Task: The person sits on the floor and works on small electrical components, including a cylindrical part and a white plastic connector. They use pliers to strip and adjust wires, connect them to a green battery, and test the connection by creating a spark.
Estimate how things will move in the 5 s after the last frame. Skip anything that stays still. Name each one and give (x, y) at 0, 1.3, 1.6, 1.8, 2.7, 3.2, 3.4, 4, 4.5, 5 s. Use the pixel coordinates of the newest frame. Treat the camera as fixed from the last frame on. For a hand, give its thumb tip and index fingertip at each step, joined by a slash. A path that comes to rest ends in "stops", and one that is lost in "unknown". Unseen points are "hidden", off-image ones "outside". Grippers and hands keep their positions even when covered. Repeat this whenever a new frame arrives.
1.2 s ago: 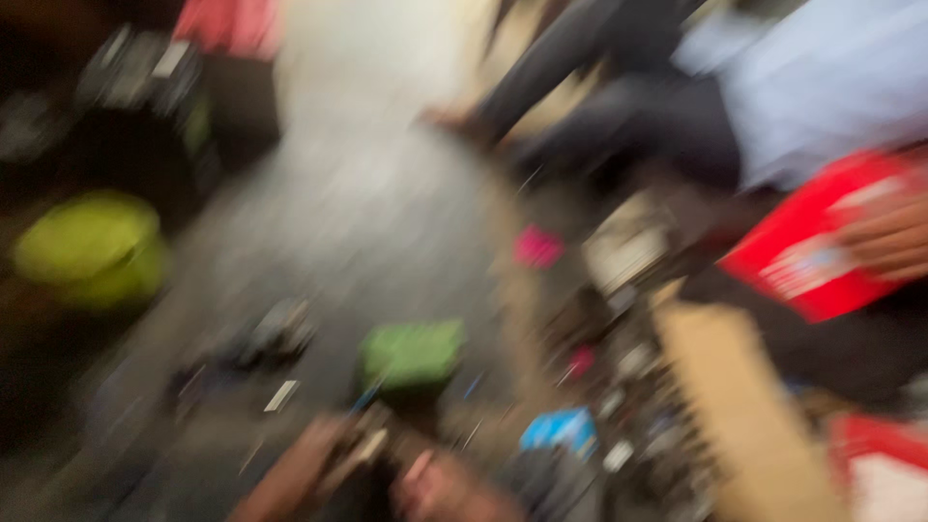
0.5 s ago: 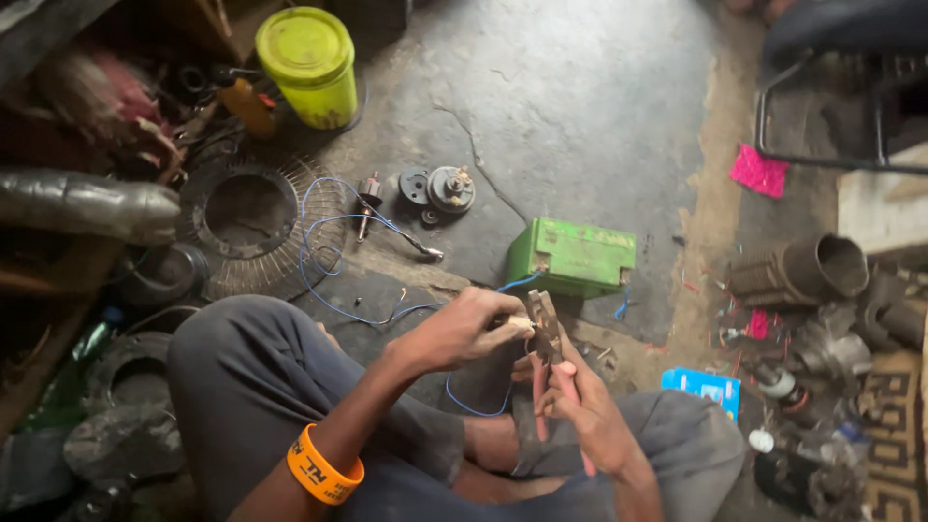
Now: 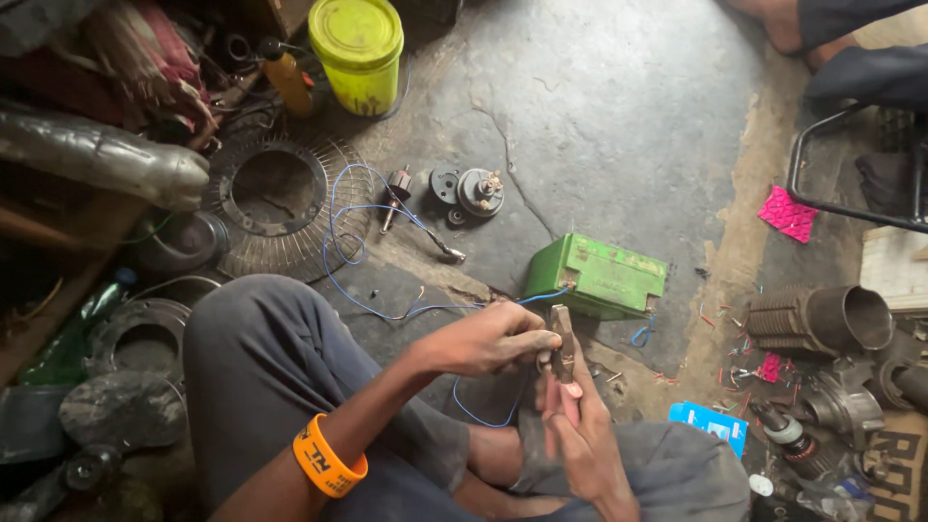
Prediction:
pink-handled pliers: (563, 368) (591, 386) (577, 385) (537, 411) (475, 422) stops
white plastic connector: (545, 341) (543, 358) (544, 356) (549, 356) (568, 371) (587, 379) (585, 376) (571, 368) (490, 259) hidden
left hand: (558, 341)/(534, 364) (559, 365)/(541, 365) (562, 360)/(557, 359) (561, 368)/(563, 360) (570, 386)/(577, 374) (575, 395)/(591, 385) (572, 399)/(591, 383) (565, 376)/(577, 381) (503, 261)/(497, 263) (500, 320)/(499, 317)
right hand: (555, 416)/(563, 346) (583, 438)/(563, 370) (568, 414)/(571, 345) (527, 418)/(534, 371) (583, 395)/(593, 377) (614, 407)/(602, 397) (614, 413)/(614, 389) (592, 377)/(585, 372) (583, 369)/(581, 358) (522, 365)/(530, 344)

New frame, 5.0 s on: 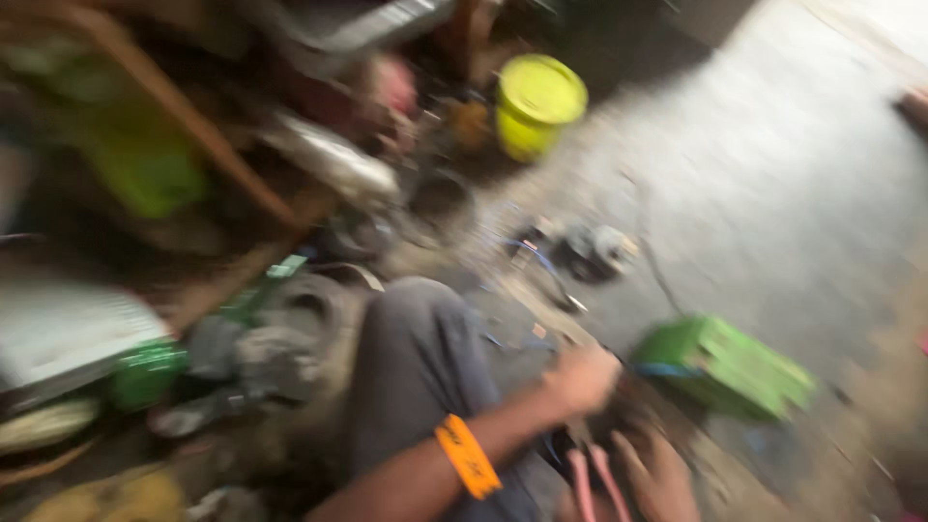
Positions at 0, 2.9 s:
left hand: (602, 379)/(600, 377) (78, 228)/(81, 217)

